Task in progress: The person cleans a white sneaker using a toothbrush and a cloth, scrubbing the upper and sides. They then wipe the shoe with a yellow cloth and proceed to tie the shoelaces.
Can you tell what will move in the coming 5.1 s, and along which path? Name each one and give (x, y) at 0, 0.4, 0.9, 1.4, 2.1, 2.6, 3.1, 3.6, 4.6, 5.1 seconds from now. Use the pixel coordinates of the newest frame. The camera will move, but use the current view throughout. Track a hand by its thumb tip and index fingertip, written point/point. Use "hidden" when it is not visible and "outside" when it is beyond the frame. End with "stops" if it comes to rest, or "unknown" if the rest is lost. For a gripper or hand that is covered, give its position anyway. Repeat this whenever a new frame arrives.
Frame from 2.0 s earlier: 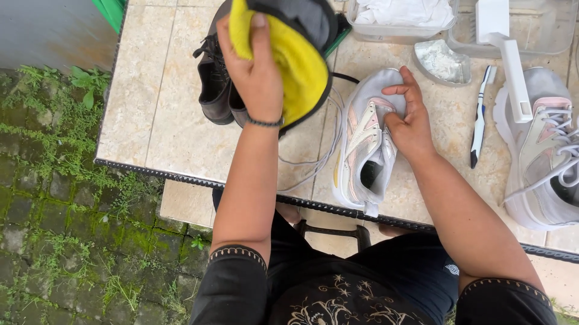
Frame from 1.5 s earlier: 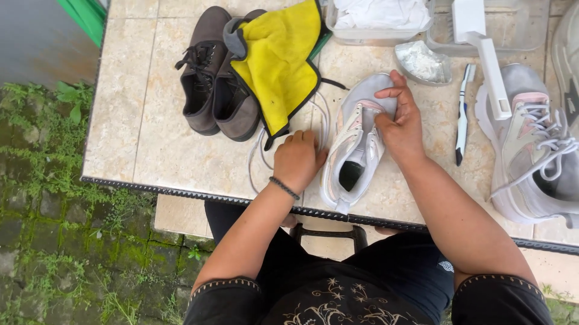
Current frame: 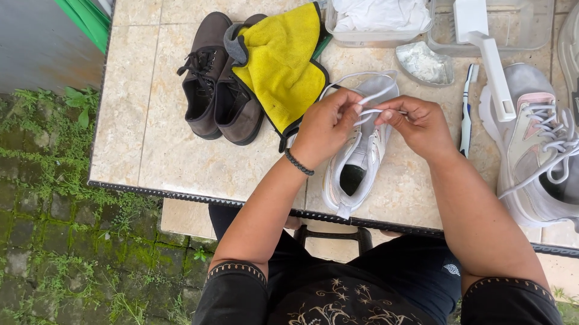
white shoelace: (364, 104) (312, 86) (313, 80) (318, 97) (314, 92) (311, 95) (313, 95) (313, 94) (305, 92) (289, 91)
left hand: (358, 108)/(364, 104) (238, 59)/(240, 52) (324, 77)/(325, 73) (318, 117)/(319, 108) (344, 112)/(349, 108) (369, 119)/(367, 119) (374, 121)/(374, 121) (378, 125)/(373, 121) (365, 125)/(359, 121) (348, 103)/(355, 90)
right hand: (380, 113)/(376, 109) (416, 104)/(407, 106) (420, 95)/(423, 94) (415, 91)/(419, 87) (390, 112)/(403, 108) (386, 124)/(395, 117) (382, 122)/(385, 113) (388, 114)/(382, 108) (382, 123)/(387, 84) (369, 113)/(369, 112)

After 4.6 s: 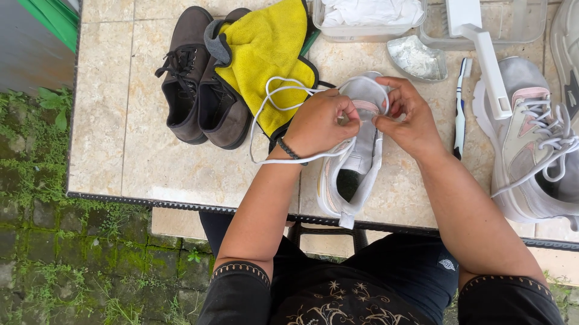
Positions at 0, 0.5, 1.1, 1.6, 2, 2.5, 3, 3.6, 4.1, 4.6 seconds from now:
white shoelace: (294, 95) (280, 94) (276, 93) (275, 93) (277, 94) (277, 93) (279, 95) stops
left hand: (358, 126)/(352, 122) (339, 103)/(346, 90) (343, 101)/(344, 106) (349, 100)/(356, 101) (349, 102)/(348, 104) (338, 114)/(354, 98) (346, 109)/(345, 114) (336, 141)/(355, 108) (346, 151)/(357, 113) (352, 148)/(348, 121)
right hand: (375, 122)/(379, 82) (362, 112)/(361, 111) (351, 123)/(357, 114) (355, 120)/(356, 112) (357, 126)/(357, 114) (359, 125)/(360, 111) (354, 123)/(360, 112) (354, 121)/(359, 113) (356, 121)/(360, 116) (362, 126)/(360, 123)

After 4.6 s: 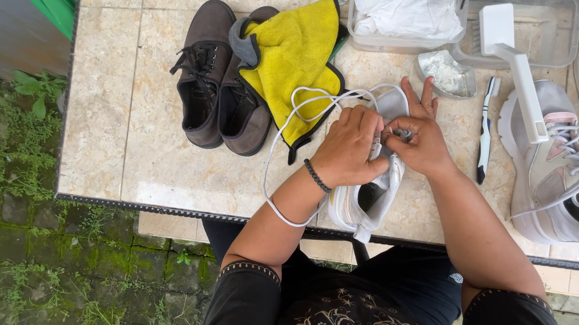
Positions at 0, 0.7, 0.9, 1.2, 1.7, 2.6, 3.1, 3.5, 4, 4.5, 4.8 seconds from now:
white and pink sneaker: (373, 164) (380, 166) (378, 164) (379, 163) (380, 164) (386, 165) (381, 164) stops
white shoelace: (306, 101) (307, 102) (309, 101) (311, 101) (313, 99) (319, 100) (305, 110) (312, 103) (313, 102) (315, 101) (312, 109)
left hand: (381, 162)/(379, 133) (395, 165)/(391, 134) (396, 139)/(392, 139) (392, 129)/(393, 126) (393, 134)/(387, 134) (386, 138)/(387, 147) (387, 129)/(392, 122) (376, 146)/(378, 133) (385, 120)/(388, 122) (389, 122)/(388, 123) (387, 133)/(391, 116)
right hand: (386, 137)/(385, 135) (397, 157)/(400, 161) (423, 132)/(423, 130) (394, 145)/(401, 116) (401, 144)/(399, 116) (416, 142)/(411, 117) (386, 133)/(386, 128) (393, 131)/(393, 125) (395, 122)/(401, 110) (386, 125)/(393, 115) (391, 127)/(393, 124)

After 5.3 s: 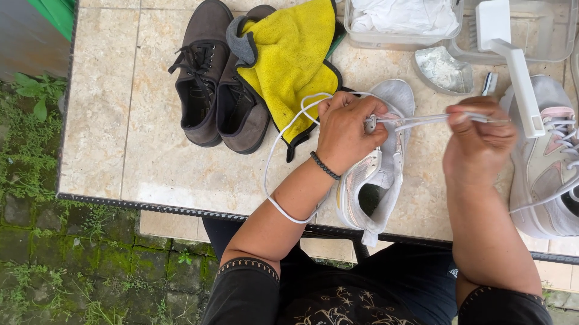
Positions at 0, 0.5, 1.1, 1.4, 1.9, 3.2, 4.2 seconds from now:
white and pink sneaker: (375, 161) (377, 159) (380, 161) (380, 161) (380, 161) (370, 183) (367, 208)
white shoelace: (312, 105) (331, 103) (345, 88) (350, 80) (338, 88) (320, 102) (319, 108)
left hand: (378, 128)/(382, 118) (390, 155)/(364, 152) (355, 184)/(377, 110) (333, 19)/(338, 4) (431, 140)/(437, 87) (422, 152)/(398, 89) (417, 129)/(423, 116)
right hand: (452, 111)/(458, 110) (430, 100)/(429, 104) (425, 94)/(425, 102) (431, 96)/(435, 101) (439, 103)/(438, 105) (419, 110)/(431, 122) (413, 116)/(425, 120)

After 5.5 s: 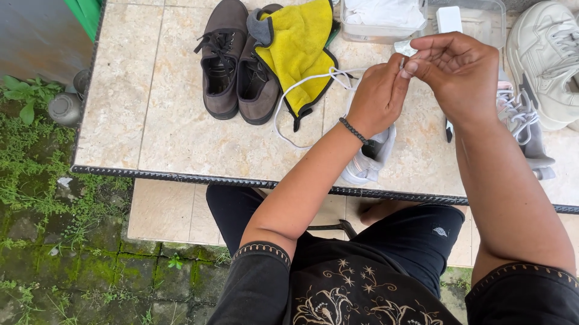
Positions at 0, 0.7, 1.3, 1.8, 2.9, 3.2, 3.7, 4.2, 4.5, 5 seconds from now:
white and pink sneaker: (371, 140) (371, 140) (374, 128) (374, 127) (374, 127) (372, 125) (371, 126) (374, 124) (372, 138) (370, 104)
white shoelace: (331, 73) (331, 73) (331, 72) (341, 67) (347, 73) (350, 76) (350, 72) (351, 70) (356, 69) (374, 61)
left hand: (407, 72)/(409, 73) (405, 59)/(413, 66) (376, 96)/(377, 94) (380, 95)/(382, 96) (376, 116)/(378, 84) (374, 113)/(374, 87) (377, 111)/(372, 86) (381, 112)/(375, 85) (414, 34)/(430, 40) (494, 43)/(513, 53)
right hand: (403, 63)/(414, 43) (394, 88)/(408, 66) (384, 112)/(395, 75) (383, 104)/(391, 81) (373, 91)/(378, 90) (376, 105)/(376, 99) (381, 98)/(383, 90) (402, 102)/(419, 68) (361, 124)/(391, 84) (363, 109)/(390, 75)

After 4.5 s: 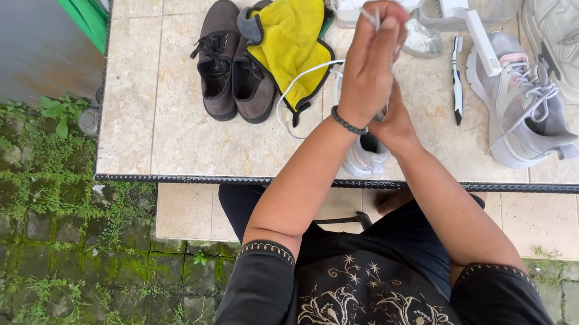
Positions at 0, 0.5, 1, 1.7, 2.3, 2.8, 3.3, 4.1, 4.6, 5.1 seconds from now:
white and pink sneaker: (366, 131) (363, 96) (369, 118) (366, 115) stops
white shoelace: (337, 63) (345, 55) (361, 67) (349, 64) (349, 63) (340, 78) (358, 77) (357, 72) (357, 81) (366, 83)
left hand: (391, 21)/(410, 26) (465, 24)/(490, 33) (366, 83)/(371, 70) (378, 106)/(358, 81) (382, 108)/(357, 84) (378, 109)/(359, 84) (385, 109)/(359, 84) (381, 112)/(358, 90) (382, 111)/(349, 82) (387, 116)/(357, 94)
right hand: (359, 117)/(389, 72) (361, 102)/(388, 63) (377, 91)/(375, 74) (384, 89)/(384, 83) (380, 88)/(371, 87) (384, 108)/(378, 108) (375, 79)/(385, 89) (386, 94)/(392, 102) (393, 105)/(390, 103) (363, 83)/(366, 83)

